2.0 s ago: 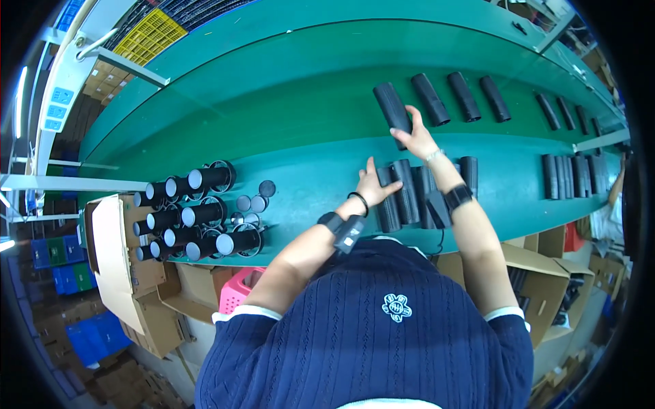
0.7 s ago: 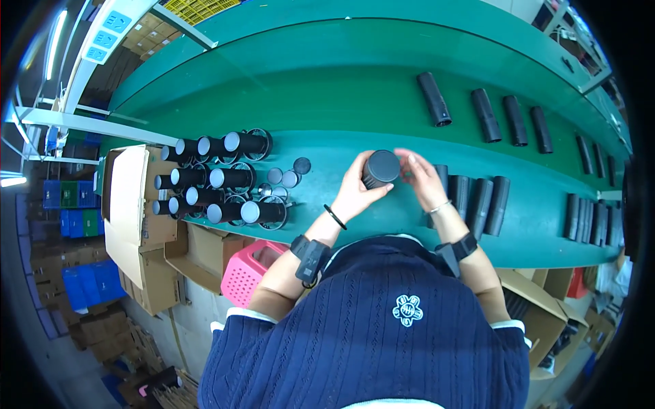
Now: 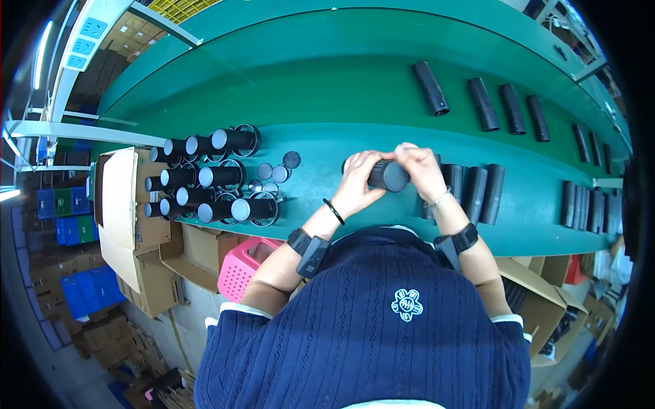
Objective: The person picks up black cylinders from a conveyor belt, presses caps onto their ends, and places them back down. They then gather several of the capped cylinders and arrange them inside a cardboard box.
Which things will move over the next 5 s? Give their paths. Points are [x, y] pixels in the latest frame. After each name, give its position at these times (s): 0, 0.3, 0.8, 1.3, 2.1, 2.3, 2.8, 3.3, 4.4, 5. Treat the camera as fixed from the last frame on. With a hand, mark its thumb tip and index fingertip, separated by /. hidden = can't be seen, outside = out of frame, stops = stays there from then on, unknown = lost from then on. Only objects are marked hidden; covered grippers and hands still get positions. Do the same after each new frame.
black cylinder: [384, 174] [368, 146] [379, 85] [414, 81] stops
black cylinder: [432, 188] [432, 188] [432, 188] [424, 186] [385, 157] [373, 160] [359, 143] [300, 79] [328, 82] [328, 82]
black cylinder: [452, 187] [452, 187] [452, 187] [452, 187] [452, 187] [452, 187] [452, 187] [454, 189] [386, 186] [277, 94]
left hand: [384, 189]/[387, 157] [367, 132]/[362, 125] [330, 155]/[338, 172] [298, 150]/[362, 144] [348, 155]/[343, 132] [368, 150]/[370, 143] [367, 144]/[365, 132] [314, 92]/[283, 82] [394, 198]/[396, 169] [285, 96]/[265, 95]
right hand: [393, 160]/[385, 148] [374, 180]/[382, 137] [389, 99]/[391, 79] [421, 173]/[433, 141] [420, 142]/[405, 137] [412, 151]/[400, 147] [387, 176]/[393, 151] [452, 207]/[465, 188] [392, 191]/[389, 172] [468, 196]/[468, 192]

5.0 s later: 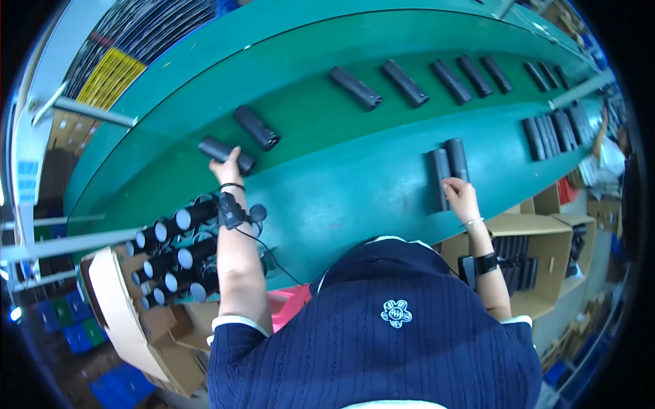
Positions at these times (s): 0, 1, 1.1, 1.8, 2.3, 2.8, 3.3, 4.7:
black cylinder: [226, 154] [285, 121] stops
black cylinder: [440, 179] [375, 201] [373, 202] [369, 206] [372, 209] [371, 209] [357, 201] [360, 202]
left hand: [235, 150]/[216, 155] [383, 214]/[372, 183] [382, 216]/[371, 185] [376, 220]/[362, 187] [376, 217]/[365, 188] [373, 211]/[366, 191] [350, 203]/[340, 176] [368, 213]/[378, 193]
right hand: [442, 183]/[440, 179] [371, 206]/[370, 183] [366, 209]/[365, 190] [366, 195]/[358, 191] [369, 194]/[359, 190] [366, 189]/[356, 192] [366, 227]/[354, 189] [392, 187]/[386, 191]

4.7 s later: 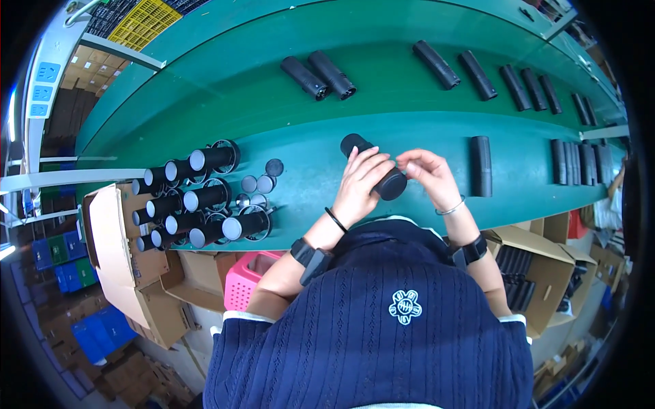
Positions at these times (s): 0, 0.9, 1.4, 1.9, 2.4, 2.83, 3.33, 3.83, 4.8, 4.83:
black cylinder: [333, 75] [333, 75] [333, 75] [333, 75] [333, 75] [333, 75] [333, 75] [333, 75] [365, 58] [363, 56]
black cylinder: [375, 167] [300, 114] [245, 99] [253, 97] [253, 97] [253, 97] [253, 97] [253, 97] [266, 78] [263, 80]
black cylinder: [481, 166] [481, 166] [479, 162] [375, 155] [379, 183] [376, 184] [365, 161] [227, 109] stops
left hand: [380, 185]/[393, 164] [320, 123]/[307, 119] [263, 107]/[233, 106] [390, 174]/[377, 144] [379, 196]/[377, 166] [385, 196]/[379, 164] [378, 178]/[359, 146] [248, 105]/[210, 113] [277, 101]/[254, 80] [276, 100]/[254, 79]
right hand: [409, 161]/[401, 164] [422, 168]/[421, 151] [473, 182]/[492, 169] [398, 182]/[397, 146] [378, 179]/[373, 168] [397, 149]/[382, 157] [379, 193]/[377, 156] [398, 182]/[394, 170] [375, 88]/[379, 62] [374, 84]/[378, 60]

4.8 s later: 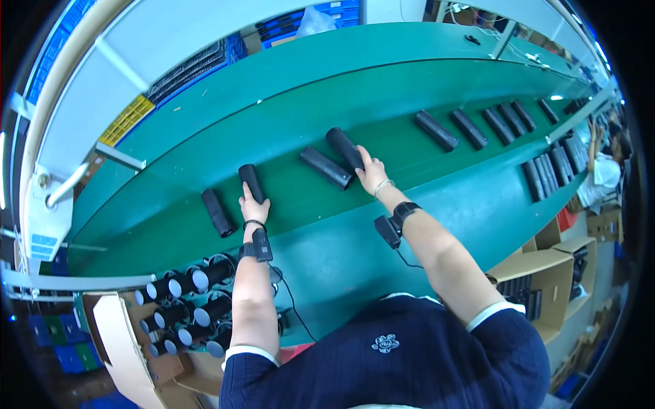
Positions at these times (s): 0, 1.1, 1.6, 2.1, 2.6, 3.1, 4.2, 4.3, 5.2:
black cylinder: [347, 150] [364, 144] stops
black cylinder: [253, 185] [275, 177] stops
left hand: [267, 201]/[242, 181] [442, 297]/[464, 289] [488, 297]/[491, 304] [521, 306]/[519, 309] [514, 320]/[517, 314] [506, 327]/[504, 318] [491, 330]/[501, 320] stops
right hand: [359, 172]/[358, 146] [434, 315]/[442, 295] [516, 377]/[517, 376] [534, 324]/[531, 324] [462, 330]/[455, 328] [458, 334]/[449, 332] [480, 334]/[462, 334] [479, 335]/[463, 333] [482, 328]/[461, 334]

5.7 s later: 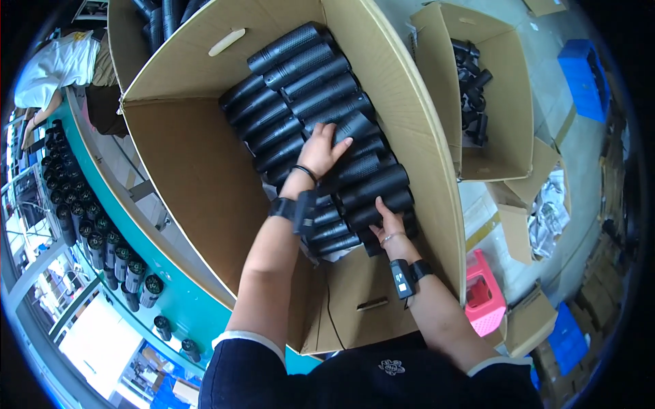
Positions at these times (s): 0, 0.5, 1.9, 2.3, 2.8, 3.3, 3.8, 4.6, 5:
bunch of black cylinders: [366, 177] [370, 174] [350, 188] [351, 189] [344, 216] [309, 337] [307, 391] [306, 377] [298, 363]
left hand: [350, 144]/[335, 127] [366, 170]/[348, 130] [327, 190]/[337, 172] [324, 192]/[334, 172] [312, 235]/[319, 204] [277, 380]/[280, 347] outside/[301, 391] [328, 391]/[326, 383] [333, 400]/[329, 393]
right hand: [378, 197]/[391, 200] [376, 195]/[390, 192] [382, 196]/[378, 159] [377, 187]/[361, 169] [376, 213]/[357, 200] [307, 360]/[291, 340] outside/[286, 397] [285, 384]/[277, 364] [274, 357]/[249, 348]

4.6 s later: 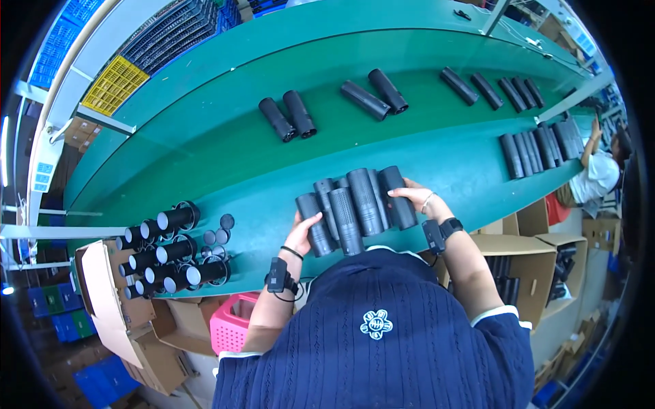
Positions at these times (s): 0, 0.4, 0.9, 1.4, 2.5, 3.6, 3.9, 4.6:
black cylinder: [315, 224] [296, 220] [295, 225] [296, 234] [275, 235] [258, 229] [282, 152] [258, 133]
black cylinder: [329, 206] [329, 206] [329, 206] [329, 206] [329, 206] [329, 206] [317, 210] [260, 224]
left hand: [321, 216]/[311, 204] [304, 217]/[292, 201] [308, 239]/[292, 211] [316, 242]/[301, 213] [297, 245]/[287, 214] [231, 223]/[255, 207] [322, 222]/[289, 199] [264, 231]/[239, 213]
right hand: [391, 193]/[390, 181] [410, 194]/[419, 168] [388, 175]/[387, 174] [302, 230]/[295, 220] [292, 224]/[286, 221] [293, 249]/[280, 220] [299, 162]/[302, 140] [271, 187]/[266, 181]

